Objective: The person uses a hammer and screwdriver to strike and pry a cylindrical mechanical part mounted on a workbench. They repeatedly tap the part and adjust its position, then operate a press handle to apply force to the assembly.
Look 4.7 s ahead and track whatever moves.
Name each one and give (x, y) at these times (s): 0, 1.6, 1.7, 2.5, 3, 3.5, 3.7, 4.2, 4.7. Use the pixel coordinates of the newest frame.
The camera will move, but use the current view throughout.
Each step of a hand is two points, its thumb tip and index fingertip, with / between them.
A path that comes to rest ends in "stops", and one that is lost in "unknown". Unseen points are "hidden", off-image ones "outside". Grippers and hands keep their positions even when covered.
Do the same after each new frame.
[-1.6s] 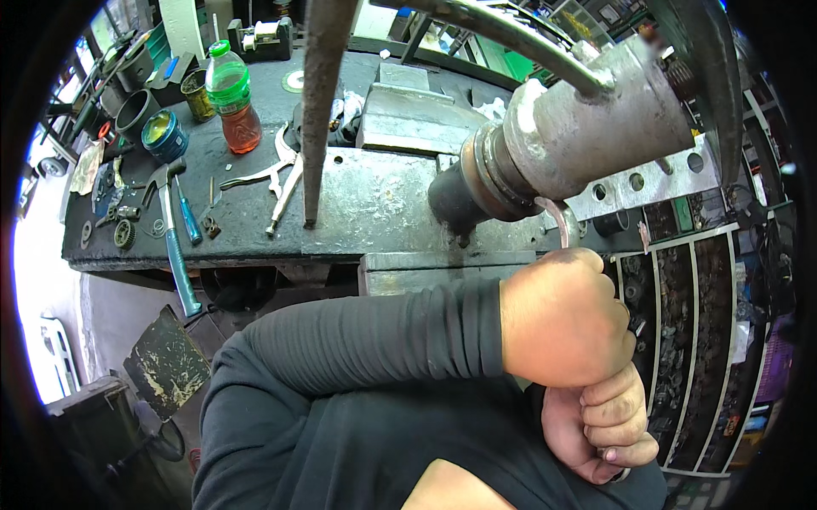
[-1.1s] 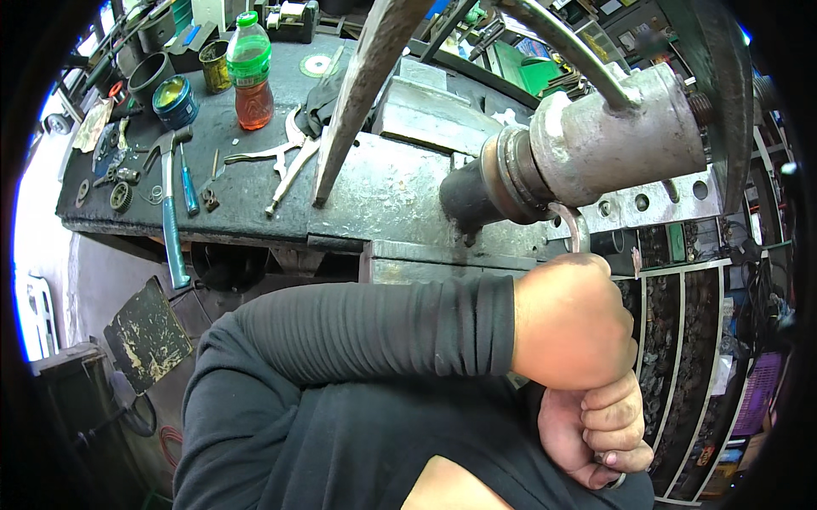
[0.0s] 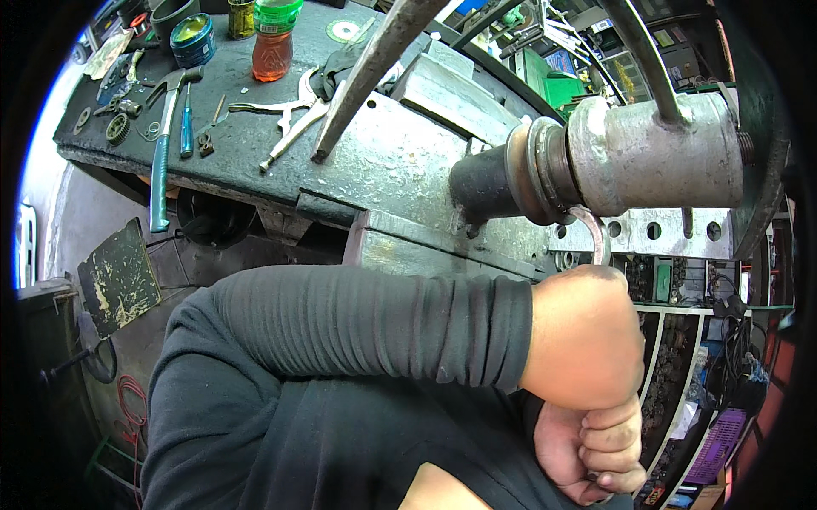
steel wrench with bent pry tip: (601, 254) (555, 286) (550, 288) (456, 390) (185, 230) (219, 108) (221, 98) stops
left hand: (589, 386)/(576, 372) (545, 362)/(548, 355) (541, 364)/(544, 357) (379, 377)/(420, 358) (197, 237)/(194, 222) (230, 109)/(230, 109) (209, 115)/(207, 106) (177, 199)/(178, 199) (179, 249)/(169, 215)
right hand: (602, 502)/(600, 478) (578, 452)/(572, 435) (579, 450)/(574, 432) (545, 424)/(543, 365) (510, 422)/(495, 376) (500, 435)/(494, 388) (415, 447)/(404, 401) (188, 300)/(186, 271) (141, 168)/(178, 131)

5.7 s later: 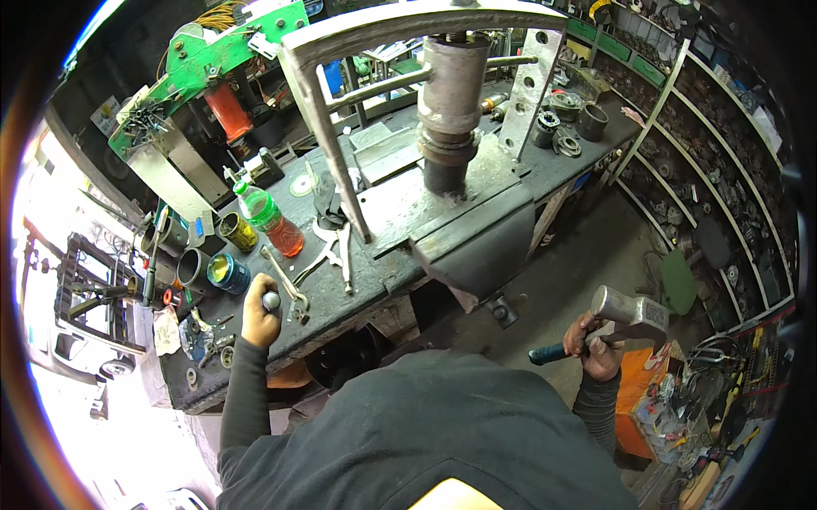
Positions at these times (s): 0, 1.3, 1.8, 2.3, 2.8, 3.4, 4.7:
claw hammer with blue grip: (603, 334) (664, 244) (669, 240) (649, 272) (768, 170) hidden (788, 196)
blue-handled screwdriver: (269, 301) (513, 187) (515, 180) (515, 168) (522, 136) stops
left hand: (280, 303)/(278, 291) (588, 257)/(588, 241) (594, 244)/(586, 231) (606, 228)/(598, 205) (614, 156)/(609, 125) (619, 151)/(610, 130) (619, 132)/(608, 119)
right hand: (595, 343)/(581, 323) (632, 287)/(627, 264) (646, 268)/(636, 243) (670, 265)/(657, 239) (764, 195)/(759, 159) unknown

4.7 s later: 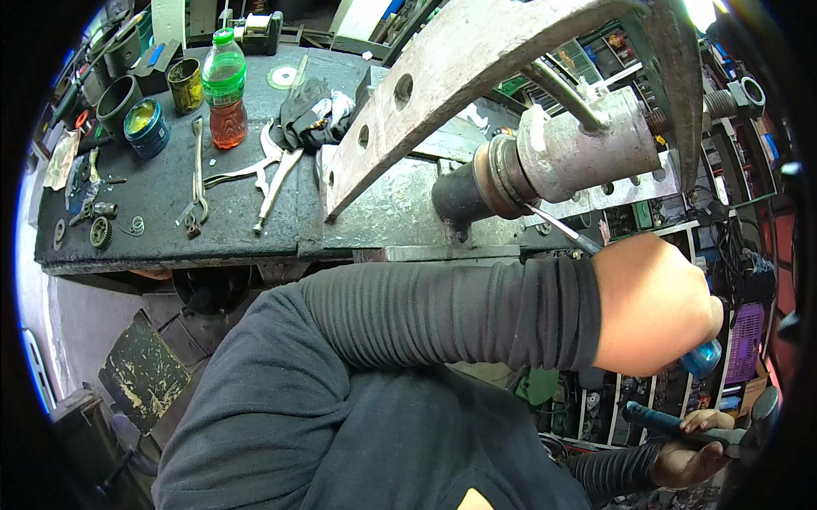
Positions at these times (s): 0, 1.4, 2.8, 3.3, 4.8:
claw hammer with blue grip: (709, 435) (733, 418) (729, 397) (723, 425) (540, 369)
blue-handled screwdriver: (600, 255) (613, 246) (607, 240) (609, 240) (479, 443)
left hand: (669, 336)/(672, 320) (677, 317)/(683, 300) (673, 313)/(674, 302) (672, 317)/(676, 302) (449, 447)/(460, 433)
right hand: (718, 449)/(718, 423) (749, 423)/(753, 397) (737, 405)/(738, 388) (740, 425)/(741, 405) (547, 386)/(533, 368)

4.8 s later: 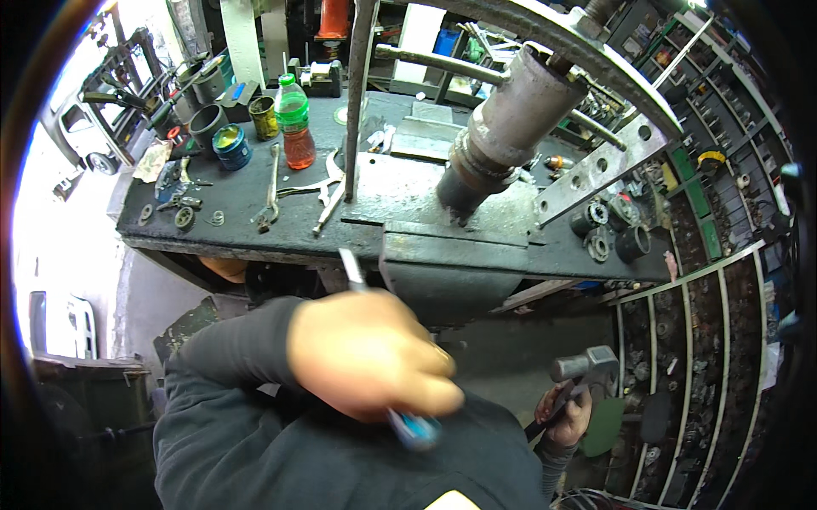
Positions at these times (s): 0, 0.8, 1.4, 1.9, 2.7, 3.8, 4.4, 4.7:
steel wrench with bent pry tip: (273, 184) (273, 184) (273, 184) (272, 186) (255, 207) (495, 425) (525, 325) (516, 246)
claw hammer with blue grip: (571, 389) (325, 288) (359, 210) (366, 207) (354, 201) stops
blue-handled screwdriver: (377, 338) (239, 195) stops
left hand: (407, 406)/(416, 388) (240, 219)/(253, 211) (267, 193)/(282, 186) (274, 184)/(286, 184) (264, 241)/(270, 230) (459, 420)/(468, 404) (501, 336)/(513, 322) (491, 328)/(511, 324)
right hand: (571, 404)/(561, 385) (316, 296)/(321, 273) (351, 204)/(362, 192) (366, 207)/(370, 188) (258, 213)/(271, 176) (561, 437)/(551, 391) (478, 384)/(483, 374) (472, 358)/(481, 351)

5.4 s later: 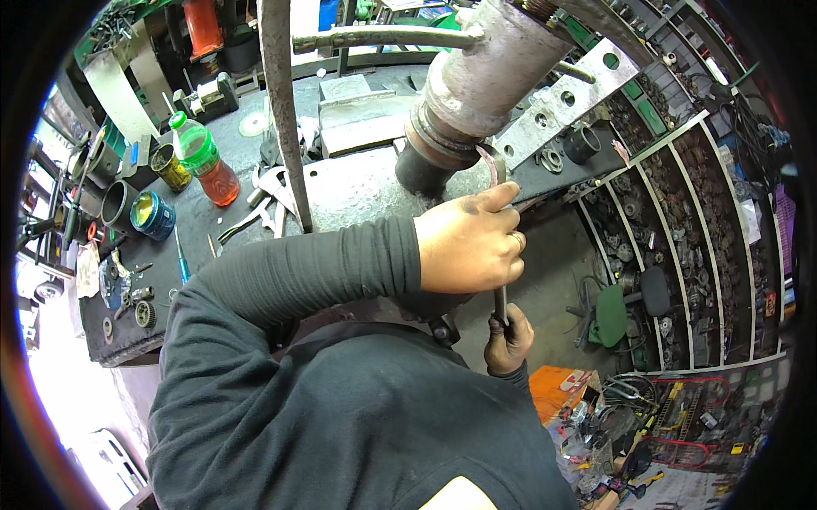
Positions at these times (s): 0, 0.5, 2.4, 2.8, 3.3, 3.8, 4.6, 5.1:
steel wrench with bent pry tip: (500, 236) (521, 240) (505, 182) (507, 182) (522, 172) (528, 159) (531, 166) (533, 153)
left hand: (490, 266)/(488, 260) (511, 279)/(513, 262) (506, 276)/(519, 262) (509, 276)/(522, 260) (547, 274)/(556, 251) (572, 271)/(574, 246) (558, 275)/(557, 260) (559, 270)/(545, 261)
right hand: (488, 316)/(496, 313) (527, 330)/(546, 317) (605, 347)/(584, 336) (608, 342)/(588, 333) (658, 361)/(644, 343) (681, 363)/(680, 346) (639, 377)/(634, 354) (612, 350)/(606, 330)

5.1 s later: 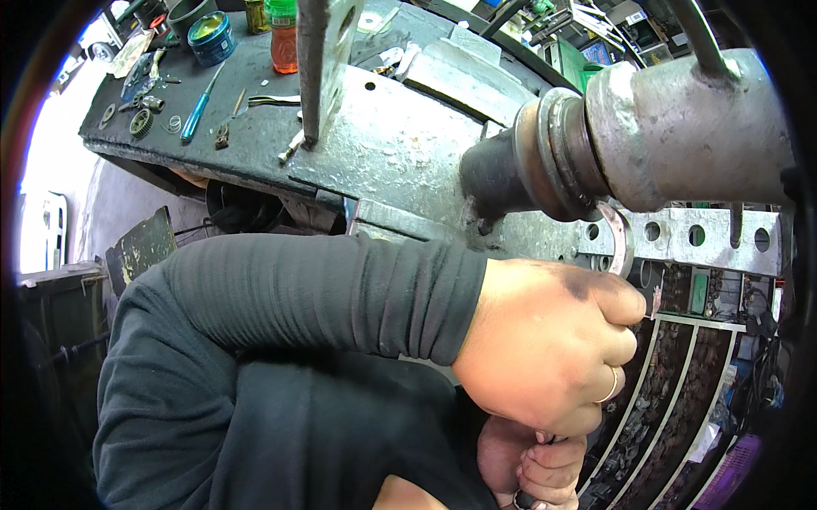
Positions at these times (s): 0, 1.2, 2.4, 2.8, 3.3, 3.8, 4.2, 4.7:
steel wrench with bent pry tip: (620, 259) (639, 248) (640, 241) (642, 251) (618, 258) (570, 258) (569, 242) (603, 243)
left hand: (552, 407)/(546, 387) (599, 418)/(596, 398) (605, 419)/(601, 399) (598, 425)/(593, 403) (580, 398)/(584, 392) (551, 373)/(577, 374) (558, 357)/(583, 354) (575, 363)/(587, 350)
right hand: (526, 505)/(537, 482) outside outside outside outside/(573, 502) (568, 474)/(567, 459) (587, 455)/(579, 436) (608, 435)/(602, 422)

